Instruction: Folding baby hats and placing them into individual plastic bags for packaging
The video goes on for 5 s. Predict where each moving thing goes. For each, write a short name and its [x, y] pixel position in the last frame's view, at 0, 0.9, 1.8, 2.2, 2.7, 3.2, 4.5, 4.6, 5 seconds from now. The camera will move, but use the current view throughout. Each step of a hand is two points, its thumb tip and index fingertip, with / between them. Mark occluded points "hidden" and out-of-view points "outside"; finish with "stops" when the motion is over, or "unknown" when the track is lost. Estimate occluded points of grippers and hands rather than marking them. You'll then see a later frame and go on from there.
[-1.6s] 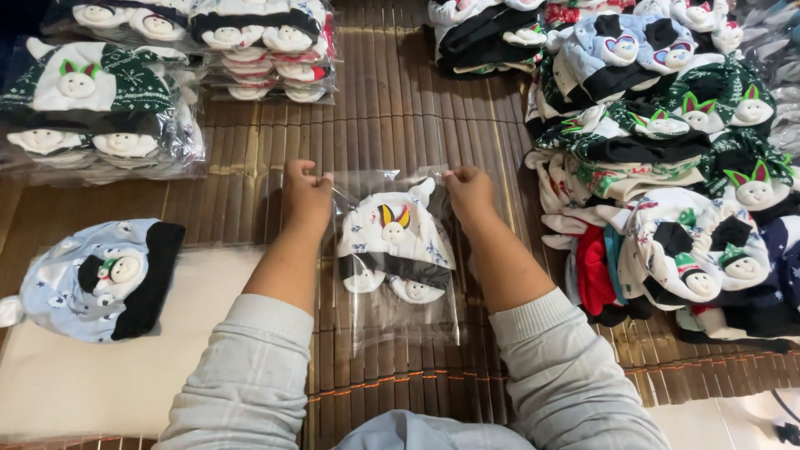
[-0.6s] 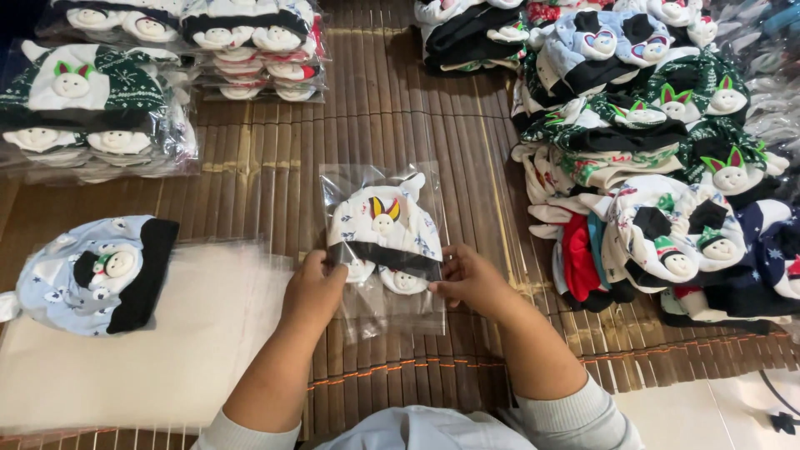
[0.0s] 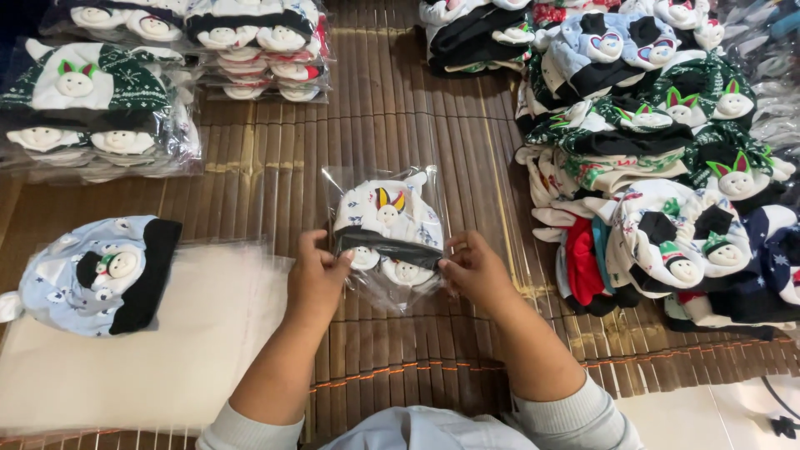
left hand: [349, 257]/[324, 239] [353, 254]/[342, 218] [387, 214]/[387, 175] [386, 214]/[384, 179] [384, 208]/[379, 170] [341, 269]/[334, 275] [336, 275]/[336, 275] stops
right hand: [444, 265]/[449, 244] [457, 267]/[453, 237] [391, 215]/[396, 181] [390, 217]/[392, 183] [417, 195]/[413, 169] [466, 266]/[466, 265] [470, 275]/[468, 272] [469, 275]/[468, 272] [467, 272]/[465, 278]

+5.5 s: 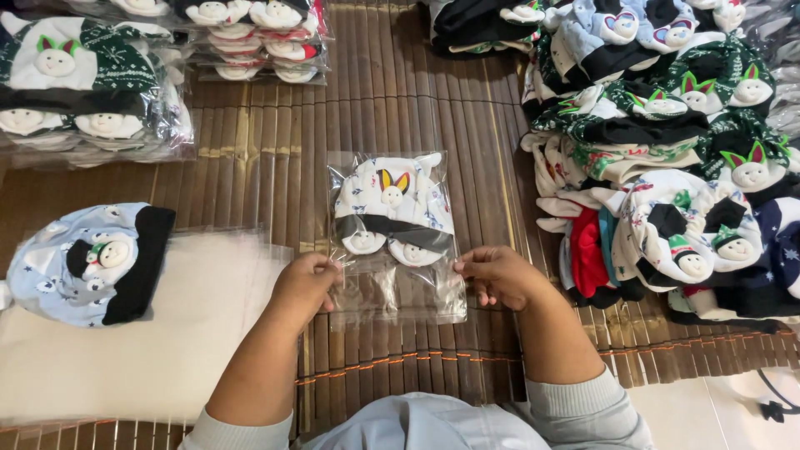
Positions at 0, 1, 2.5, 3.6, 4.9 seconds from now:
left hand: [337, 269]/[334, 267] [336, 256]/[337, 251] [337, 255]/[334, 256] [403, 216]/[408, 177] [404, 217]/[404, 182]
right hand: [460, 268]/[459, 267] [476, 253]/[475, 248] [464, 260]/[468, 259] [410, 213]/[413, 178] [411, 213]/[414, 185]

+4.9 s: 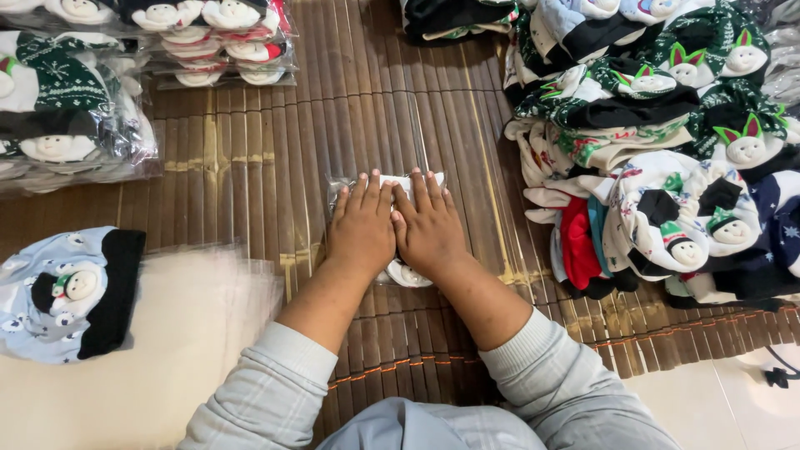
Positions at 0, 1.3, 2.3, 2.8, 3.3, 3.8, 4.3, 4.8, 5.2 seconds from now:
white bunny hat set in clear plastic bag: [392, 229] [396, 230] [390, 225] [389, 241] [267, 137] [244, 139] [236, 131] [232, 124] [234, 133]
left hand: [390, 219]/[387, 182] [347, 187]/[334, 159] [319, 252]/[312, 258] [354, 237]/[348, 232] [223, 130]/[209, 132] [235, 136]/[211, 102] [306, 169]/[273, 129] [302, 161]/[269, 122] [317, 169]/[274, 134]
right hand: [396, 215]/[397, 186] [360, 283]/[365, 218] [371, 279]/[369, 225] [369, 313]/[359, 265] [368, 296]/[370, 249] [368, 298]/[372, 250] stops

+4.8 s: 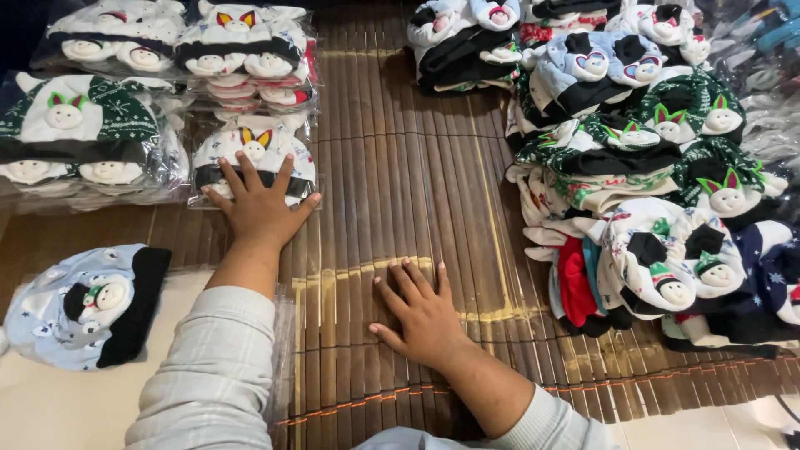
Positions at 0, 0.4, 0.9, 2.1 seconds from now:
left hand: [315, 196]/[288, 159] [329, 203]/[292, 170] [365, 226]/[348, 184] [367, 228]/[351, 192]
right hand: [371, 326]/[376, 280] [374, 329]/[382, 280] [382, 321]/[385, 281] [465, 41]/[448, 36]

